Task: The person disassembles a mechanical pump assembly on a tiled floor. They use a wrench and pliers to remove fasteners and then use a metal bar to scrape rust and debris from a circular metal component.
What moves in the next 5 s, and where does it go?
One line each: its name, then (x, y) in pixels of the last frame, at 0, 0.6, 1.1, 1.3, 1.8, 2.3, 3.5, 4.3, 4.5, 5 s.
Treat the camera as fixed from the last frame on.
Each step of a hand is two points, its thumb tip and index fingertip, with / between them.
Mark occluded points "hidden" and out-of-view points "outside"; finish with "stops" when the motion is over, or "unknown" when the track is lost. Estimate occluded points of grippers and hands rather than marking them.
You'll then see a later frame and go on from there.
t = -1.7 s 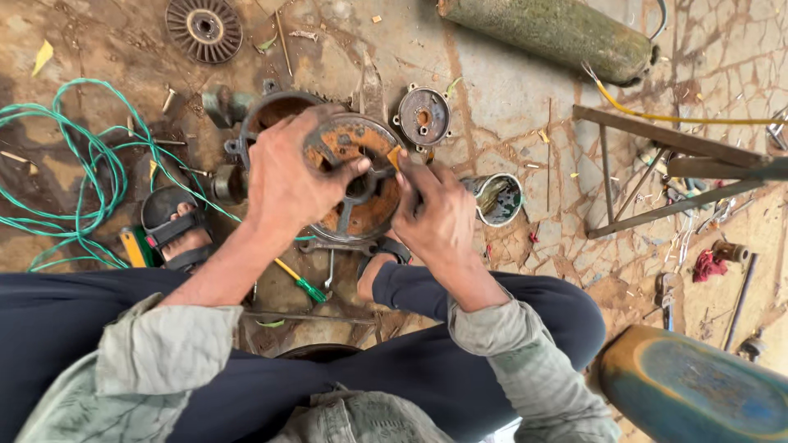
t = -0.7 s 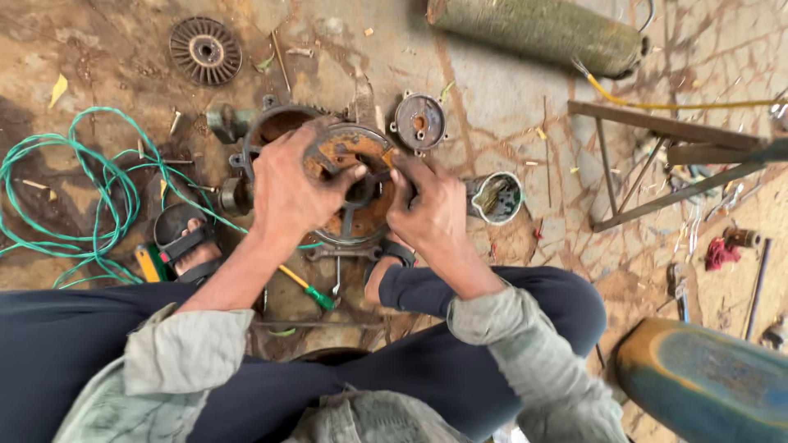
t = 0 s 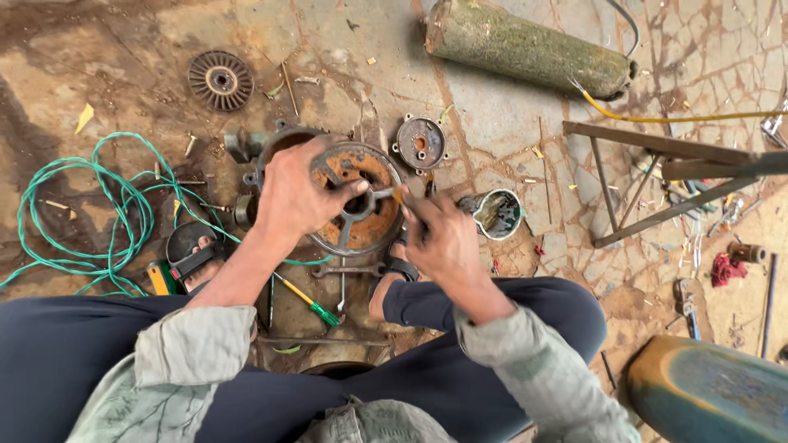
round rusty pump cover plate: (353, 199) (359, 197) (361, 195) (361, 196) (358, 195) (358, 195) (443, 214) (366, 195) (361, 190) (371, 206)
flat orange scraper blade: (403, 197) (406, 203) (410, 198) (407, 200) (407, 196) (408, 180) (537, 142) (470, 191) (440, 202) (447, 207)
left hand: (360, 185)/(339, 136) (375, 187)/(362, 126) (376, 185)/(363, 129) (375, 181)/(356, 127) (373, 181)/(352, 128) (368, 187)/(357, 135) (438, 231)/(428, 202) (350, 166)/(341, 154) (352, 166)/(336, 158) (311, 170)/(304, 157)
right hand: (413, 215)/(404, 192) (408, 215)/(409, 193) (413, 212)/(413, 190) (411, 211)/(410, 192) (410, 203)/(408, 190) (406, 188)/(407, 180) (536, 153)/(554, 137) (474, 194)/(476, 185) (444, 201)/(447, 189) (435, 210)/(450, 188)

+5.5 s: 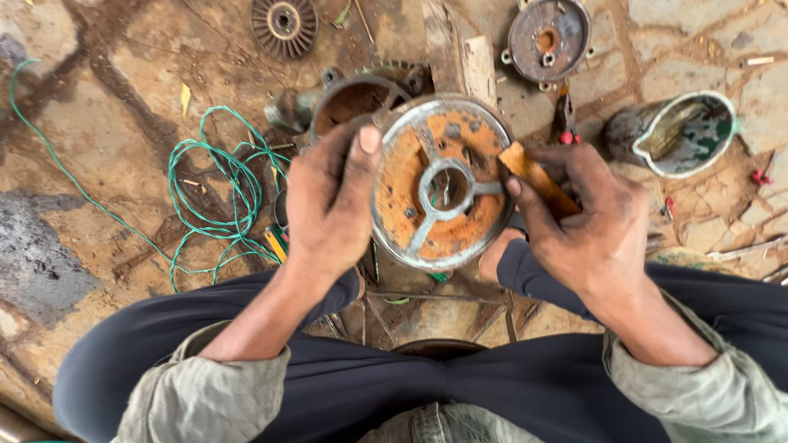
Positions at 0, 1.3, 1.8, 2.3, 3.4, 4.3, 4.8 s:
round rusty pump cover plate: (441, 185) (441, 180) (444, 179) (444, 181) (434, 163) stops
flat orange scraper blade: (537, 180) (532, 183) (535, 182) (537, 182) (501, 153) (504, 155) (502, 141)
left hand: (377, 136)/(380, 148) (362, 129)/(379, 160) (366, 129)/(382, 160) (363, 130)/(369, 165) (444, 150)/(410, 77) stops
right hand: (518, 181)/(542, 155) (510, 185)/(532, 159) (515, 187)/(538, 160) (515, 187)/(538, 158) (502, 177)/(508, 152) (509, 165)/(508, 146) (513, 164)/(512, 140)

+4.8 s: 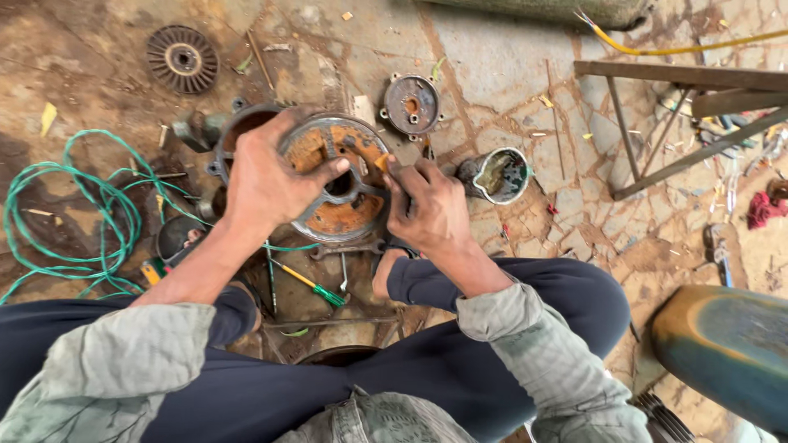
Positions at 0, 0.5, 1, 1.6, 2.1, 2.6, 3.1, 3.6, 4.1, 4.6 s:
round rusty pump cover plate: (335, 178) (330, 174) (336, 179) (335, 185) (331, 183) (330, 186) (330, 190) (330, 190) (330, 180) (361, 161)
flat orange scraper blade: (385, 165) (364, 136) (366, 137) (356, 139) (360, 139) (368, 148) (347, 142) (345, 138) (403, 144) (419, 154)
left hand: (341, 166)/(313, 112) (340, 164)/(315, 120) (342, 170)/(315, 119) (345, 177)/(320, 127) (337, 171)/(311, 113) (341, 174)/(317, 113) (341, 177)/(317, 123) (340, 178)/(319, 124) (338, 181)/(299, 105) (343, 166)/(305, 167)
right hand: (396, 183)/(393, 164) (381, 160)/(377, 139) (386, 162)/(384, 152) (382, 151)/(369, 136) (384, 146)/(367, 137) (385, 154)/(365, 138) (371, 152)/(361, 137) (372, 151)/(352, 137) (403, 152)/(406, 136) unknown

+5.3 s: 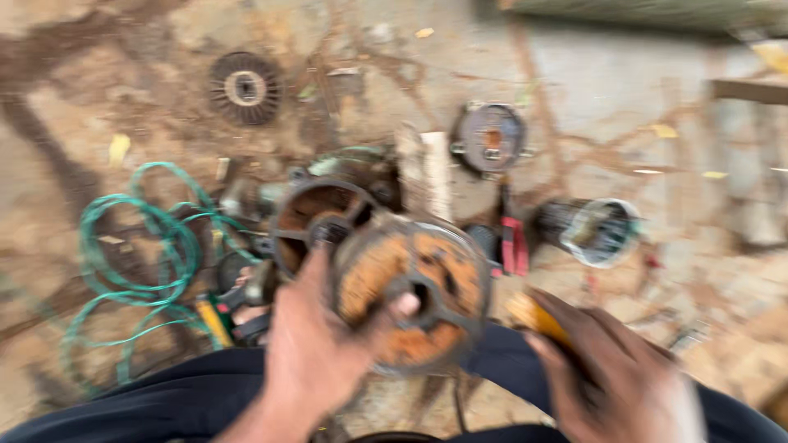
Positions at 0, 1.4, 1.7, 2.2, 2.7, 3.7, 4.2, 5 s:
round rusty pump cover plate: (411, 295) (438, 285) (438, 278) (442, 278) (442, 282) (431, 251) (431, 248) (428, 231)
flat orange scraper blade: (542, 320) (470, 374) (467, 379) (471, 383) (497, 363) (408, 337) (412, 341) (394, 310)
left hand: (408, 301)/(366, 248) (367, 263)/(387, 264) (365, 258)/(372, 280) (366, 257)/(371, 279) (372, 255)/(358, 292) (358, 241)/(353, 206) (371, 240)/(356, 203) (350, 202)/(367, 187)
right hand: (539, 341)/(545, 295) (490, 407)/(477, 344) (483, 414)/(476, 349) (485, 421)/(482, 360) (497, 397)/(498, 352) (438, 381)/(425, 357) (427, 381)/(416, 356) (418, 366)/(401, 332)

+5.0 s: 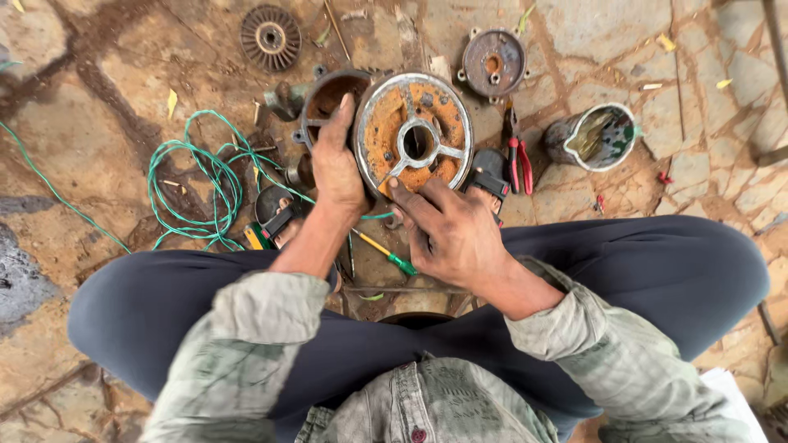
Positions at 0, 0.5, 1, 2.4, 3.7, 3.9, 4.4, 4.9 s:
round rusty pump cover plate: (414, 137) (413, 128) (421, 122) (421, 139) (419, 138) (359, 116) (444, 175) (521, 226)
flat orange scraper blade: (388, 188) (372, 164) hidden (586, 71) (411, 191) (393, 203) stops
left hand: (342, 113)/(357, 106) (366, 134)/(348, 102) (365, 131)/(351, 105) (390, 111)/(386, 147) (382, 114)/(371, 151) (391, 133)/(380, 162) (446, 158)/(432, 177) (478, 213)/(465, 202)
right hand: (411, 223)/(391, 186) (398, 217)/(384, 174) (398, 222)/(389, 172) (602, 96)/(609, 66) (428, 231)/(442, 225) (619, 347)/(623, 330) (517, 285)/(530, 281) (693, 421)/(704, 406)

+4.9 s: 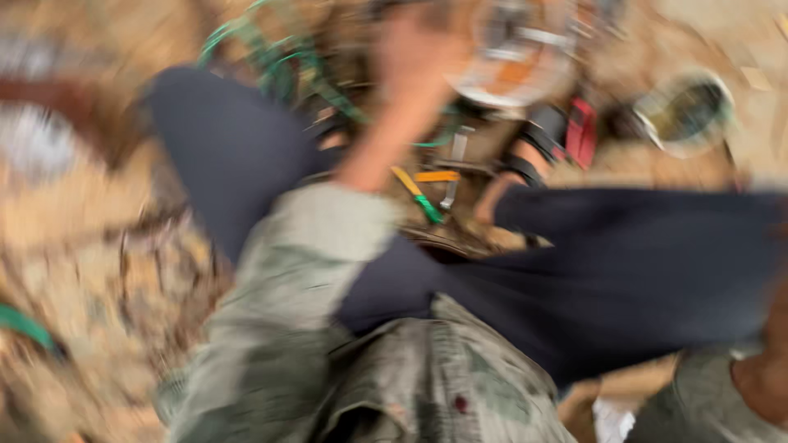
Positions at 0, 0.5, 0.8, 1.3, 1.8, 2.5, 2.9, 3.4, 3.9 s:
round rusty pump cover plate: (511, 43) hidden hidden hidden hidden hidden hidden outside outside
left hand: (461, 24)/(442, 18) outside outside outside outside outside outside outside outside
right hand: (664, 249)/(675, 235) (330, 132)/(325, 119) (269, 142)/(266, 130) outside outside outside (329, 16)/(330, 7) outside outside

